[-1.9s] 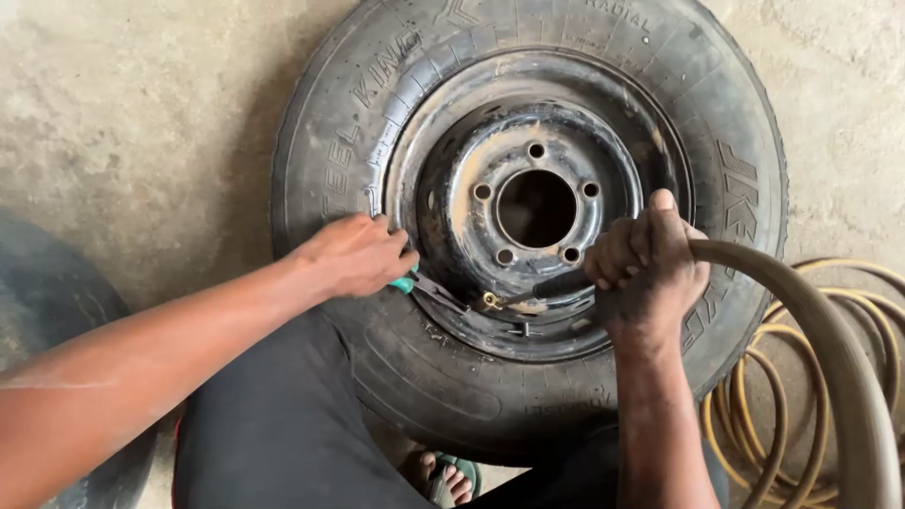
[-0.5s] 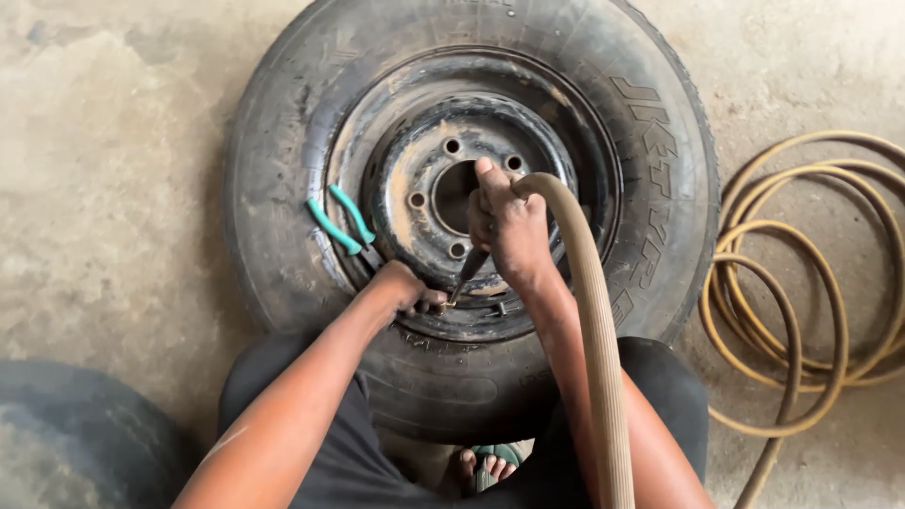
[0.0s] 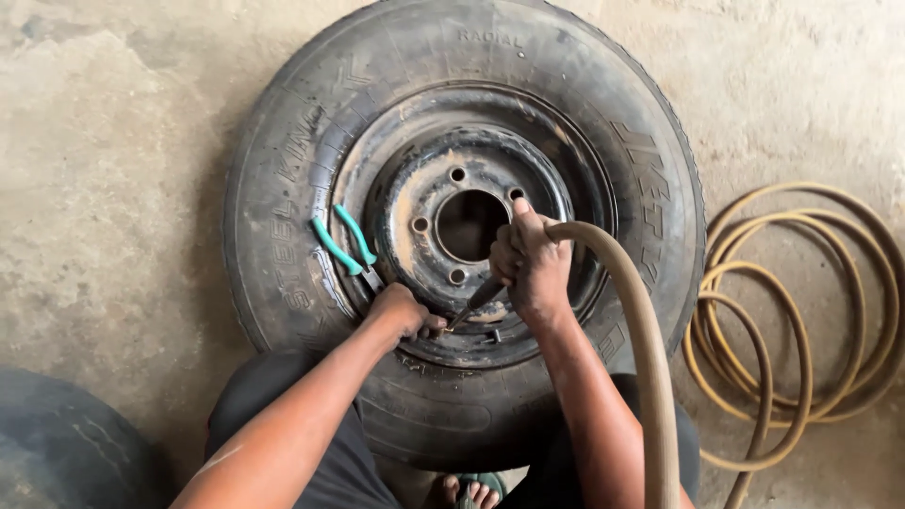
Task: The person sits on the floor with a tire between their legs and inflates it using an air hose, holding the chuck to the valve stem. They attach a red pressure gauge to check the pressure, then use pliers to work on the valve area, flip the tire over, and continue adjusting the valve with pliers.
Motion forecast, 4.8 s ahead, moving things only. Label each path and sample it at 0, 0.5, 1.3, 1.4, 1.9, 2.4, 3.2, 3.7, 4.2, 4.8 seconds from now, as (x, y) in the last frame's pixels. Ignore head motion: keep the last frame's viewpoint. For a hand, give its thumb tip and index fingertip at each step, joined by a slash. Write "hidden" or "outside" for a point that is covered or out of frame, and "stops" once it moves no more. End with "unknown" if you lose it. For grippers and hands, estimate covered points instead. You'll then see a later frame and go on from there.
tan air hose with nozzle: (611, 252) (615, 240) (611, 234) (610, 232) (613, 231) (615, 230) stops
left hand: (445, 321)/(433, 327) (445, 323)/(427, 325) (442, 325)/(422, 322) (442, 324)/(422, 328) (445, 319)/(420, 325) (448, 322)/(424, 319) (452, 326)/(425, 327) (457, 329)/(431, 327) stops

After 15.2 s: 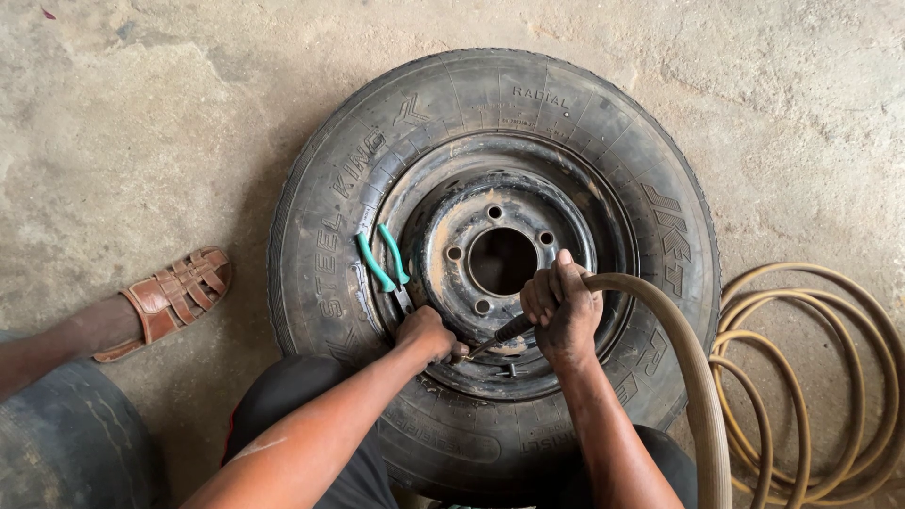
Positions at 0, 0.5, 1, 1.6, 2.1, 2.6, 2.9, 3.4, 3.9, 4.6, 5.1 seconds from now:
left hand: (465, 348)/(443, 346) (466, 349)/(444, 349) (470, 351)/(443, 350) (470, 349)/(442, 348) (467, 348)/(440, 347) (466, 347)/(442, 346) (446, 344)/(437, 344) (445, 342)/(439, 341) (465, 342)/(438, 343) (447, 343)/(439, 342) (465, 345)/(439, 347)
right hand: (569, 256)/(566, 298) (568, 255)/(567, 298) (573, 258)/(568, 299) (571, 254)/(538, 271) (569, 253)/(540, 288) (561, 251)/(521, 259) (563, 250)/(545, 293) (563, 250)/(523, 251) (566, 246)/(547, 284) (567, 245)/(529, 266) (564, 247)/(555, 290)

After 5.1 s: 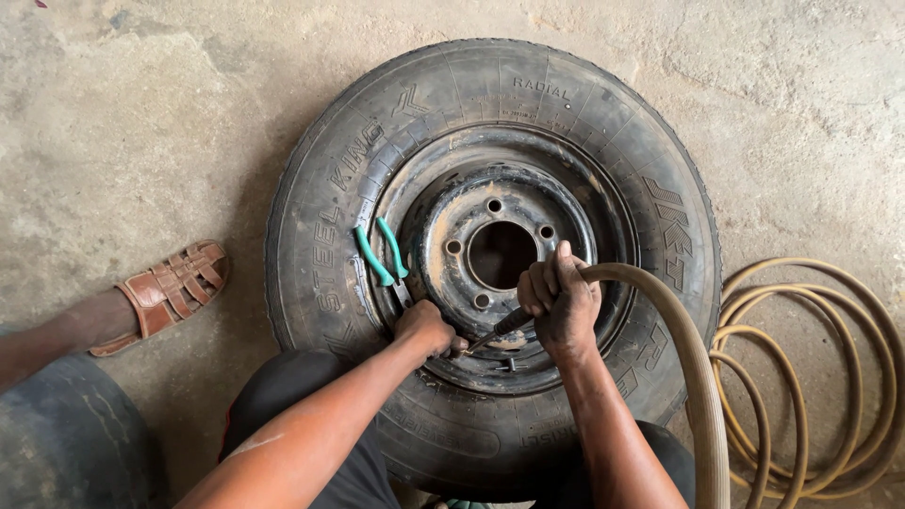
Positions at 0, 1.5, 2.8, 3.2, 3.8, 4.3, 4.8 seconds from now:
tan air hose with nozzle: (649, 287) (647, 283) (657, 285) (668, 294) (674, 303) (672, 306) (666, 308)
left hand: (466, 344)/(440, 344) (471, 333)/(442, 331) (463, 335)/(450, 324) (462, 336)/(449, 325) (479, 339)/(449, 322) (453, 334)/(447, 326) (474, 343)/(446, 335)
right hand: (569, 246)/(558, 290) (564, 241)/(563, 282) (568, 241)/(568, 284) (580, 248)/(577, 293) (587, 254)/(582, 295) stops

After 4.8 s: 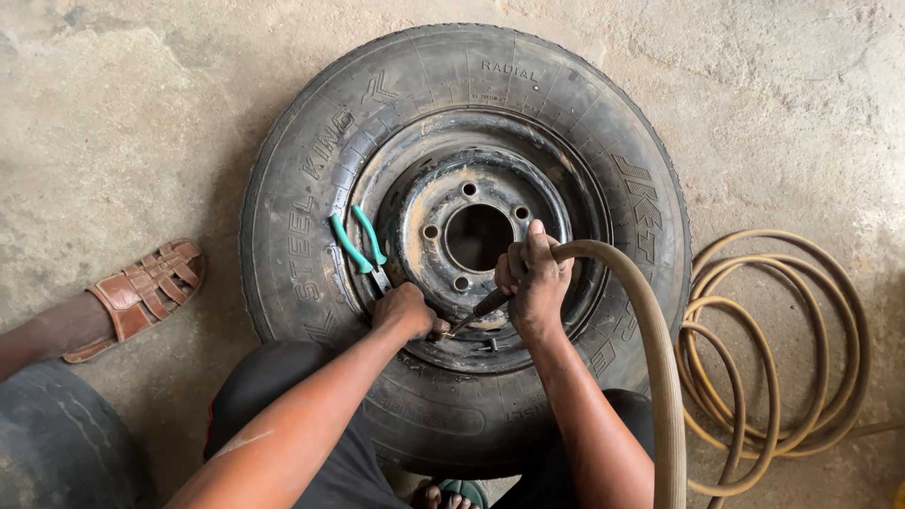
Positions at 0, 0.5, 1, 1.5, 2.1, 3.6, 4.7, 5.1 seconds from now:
tan air hose with nozzle: (618, 264) (620, 263) (618, 259) (613, 257) (613, 257) (609, 252) stops

